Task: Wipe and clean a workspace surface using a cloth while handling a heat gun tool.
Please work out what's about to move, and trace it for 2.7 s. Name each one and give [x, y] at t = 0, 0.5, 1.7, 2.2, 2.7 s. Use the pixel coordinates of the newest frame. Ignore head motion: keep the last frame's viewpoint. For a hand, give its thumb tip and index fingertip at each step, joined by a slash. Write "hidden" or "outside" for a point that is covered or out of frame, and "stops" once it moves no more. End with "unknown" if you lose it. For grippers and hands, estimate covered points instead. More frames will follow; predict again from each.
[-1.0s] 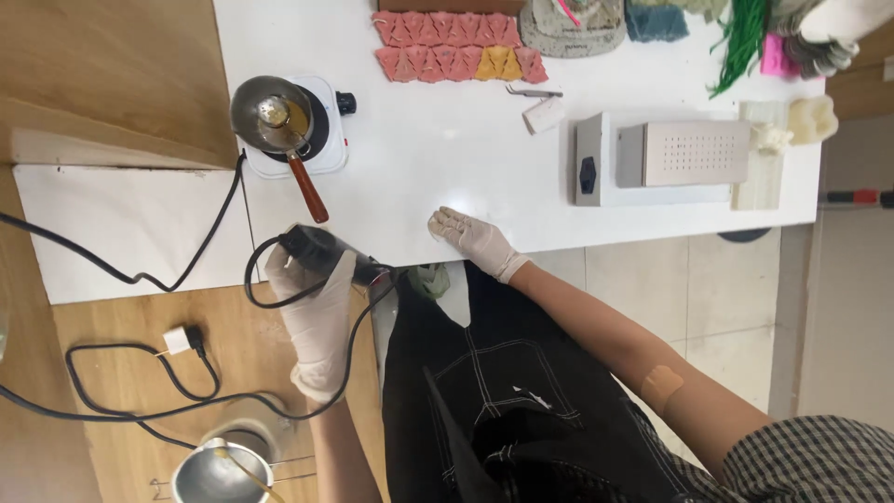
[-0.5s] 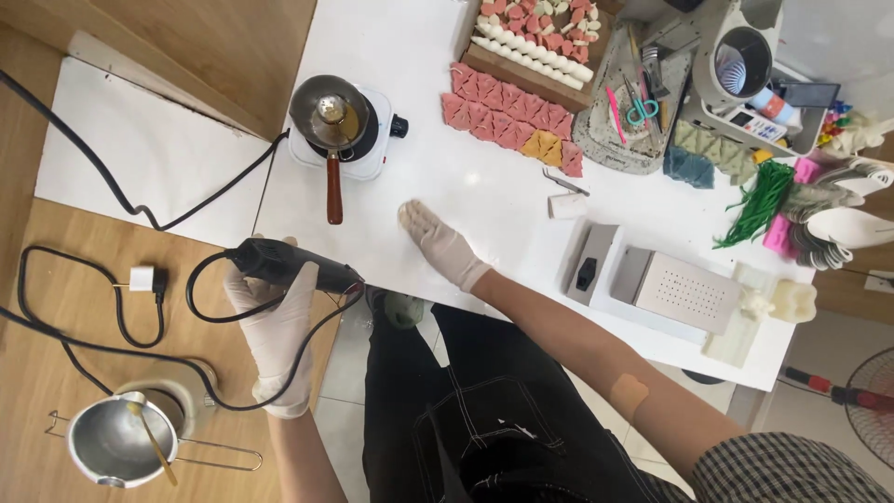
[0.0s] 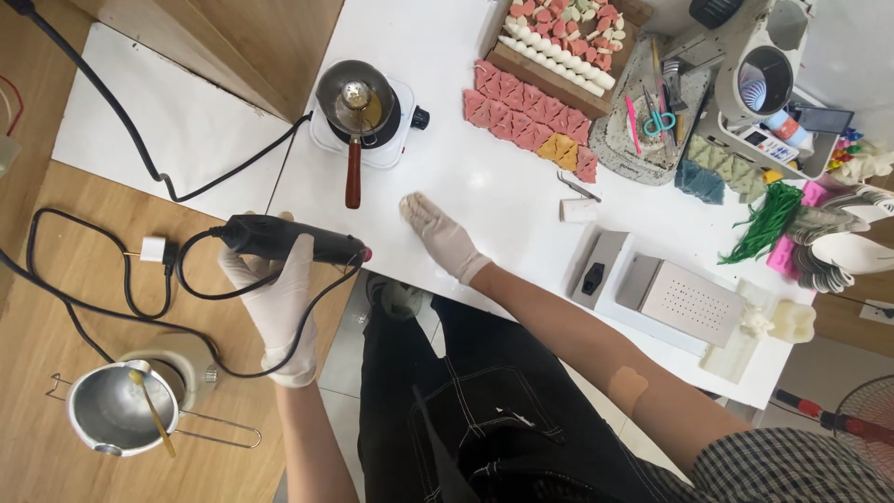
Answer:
black heat gun: [291, 240] [359, 233] [367, 227] [328, 256] [300, 271]
small white wiping cloth: [409, 208] [427, 240] [429, 242] [407, 172] [398, 188]
left hand: [308, 245]/[257, 228] [370, 235]/[327, 247] [374, 228]/[334, 239] [336, 255]/[294, 271] [302, 271]/[260, 289]
right hand: [431, 225]/[409, 199] [445, 255]/[423, 237] [447, 259]/[425, 238] [421, 207]/[406, 173] [416, 215]/[397, 183]

